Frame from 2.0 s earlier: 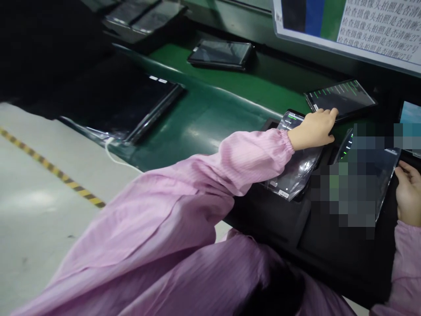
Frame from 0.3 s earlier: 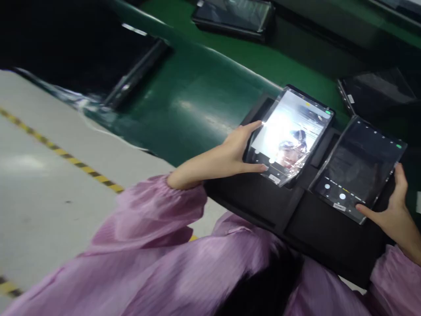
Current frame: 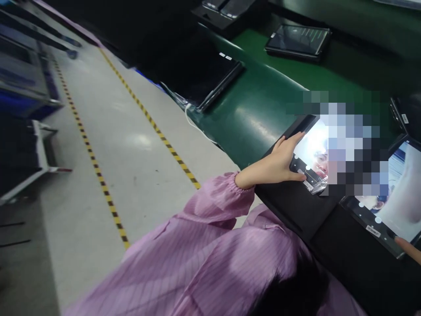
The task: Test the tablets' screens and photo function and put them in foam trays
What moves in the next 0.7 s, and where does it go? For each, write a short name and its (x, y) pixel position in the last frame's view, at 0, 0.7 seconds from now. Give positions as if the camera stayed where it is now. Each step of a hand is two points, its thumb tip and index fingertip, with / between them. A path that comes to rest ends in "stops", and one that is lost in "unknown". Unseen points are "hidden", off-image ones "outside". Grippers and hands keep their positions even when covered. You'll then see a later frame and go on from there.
left hand: (307, 178)/(308, 133) (301, 164)/(302, 127)
right hand: outside (380, 231)/outside

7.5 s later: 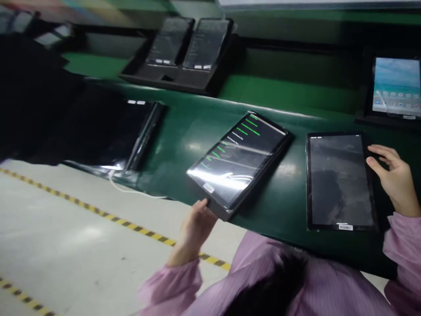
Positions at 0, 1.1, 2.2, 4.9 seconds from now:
black tablet with flip cover: (238, 162) (246, 165) stops
left hand: (210, 196)/(208, 196) (293, 145)/(297, 116) (314, 222)/(316, 210) unknown
right hand: (367, 158)/(367, 150) (374, 153)/(371, 144) (352, 181)/(376, 145) unknown

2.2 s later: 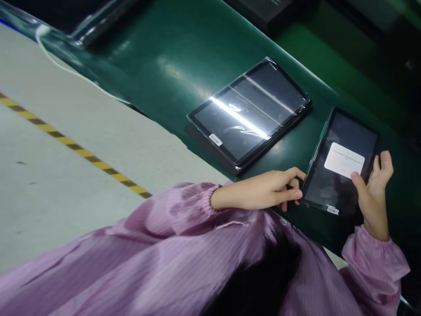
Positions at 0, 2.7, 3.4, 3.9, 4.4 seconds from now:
black tablet with flip cover: (249, 114) (249, 114) (249, 114) (249, 114) (257, 120)
black tablet with flip cover: (341, 163) hidden (320, 128) (287, 143) (287, 143)

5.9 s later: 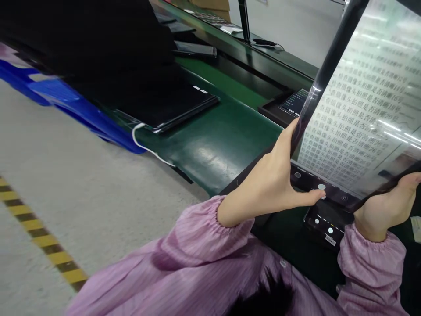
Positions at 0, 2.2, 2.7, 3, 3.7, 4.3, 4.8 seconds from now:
black tablet with flip cover: (365, 105) (257, 174) (257, 174) (257, 174) (274, 174) (272, 172) (273, 179)
white sponge block: (417, 228) (392, 208) (377, 217) (378, 217) (309, 183) (305, 184) (379, 223)
left hand: (325, 195)/(310, 113) (292, 241)/(305, 230) (325, 266)/(335, 233) (277, 185)/(279, 162) (260, 198)/(248, 159) (256, 209)/(252, 160) (258, 163)/(249, 151)
right hand: (419, 173)/(407, 158) (382, 214)/(406, 203) (367, 222)/(393, 220) (368, 224)/(394, 220) (303, 193)/(312, 169) (299, 193)/(311, 173) (349, 238)/(370, 208)

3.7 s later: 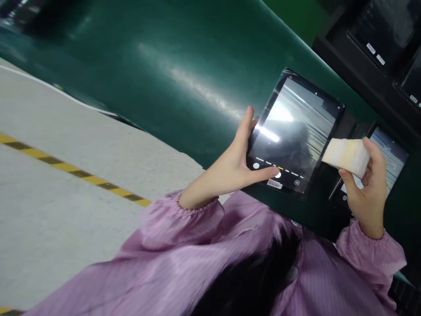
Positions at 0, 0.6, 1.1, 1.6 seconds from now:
black tablet with flip cover: (294, 134) (292, 133) (287, 136) (284, 137)
white sponge block: (347, 155) (341, 156) (411, 203) (407, 194)
left hand: (278, 172)/(248, 103) (274, 186)/(255, 105) (267, 113)/(246, 84) (263, 123)/(254, 133)
right hand: (337, 169)/(359, 139) (332, 169)/(352, 142) (371, 209)/(402, 183) (398, 194)/(406, 180)

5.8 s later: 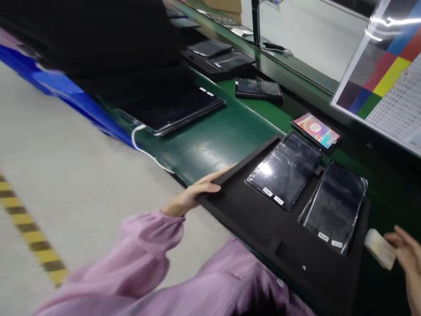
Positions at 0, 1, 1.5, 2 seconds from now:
tablet in plastic film: (285, 169) (298, 176) stops
left hand: (218, 186)/(236, 167) (278, 154)/(283, 141) (316, 161)/(322, 145) (315, 159)/(319, 148)
right hand: (391, 234)/(390, 220) (360, 197)/(362, 191) (365, 196)/(363, 192) (369, 194)/(364, 190)

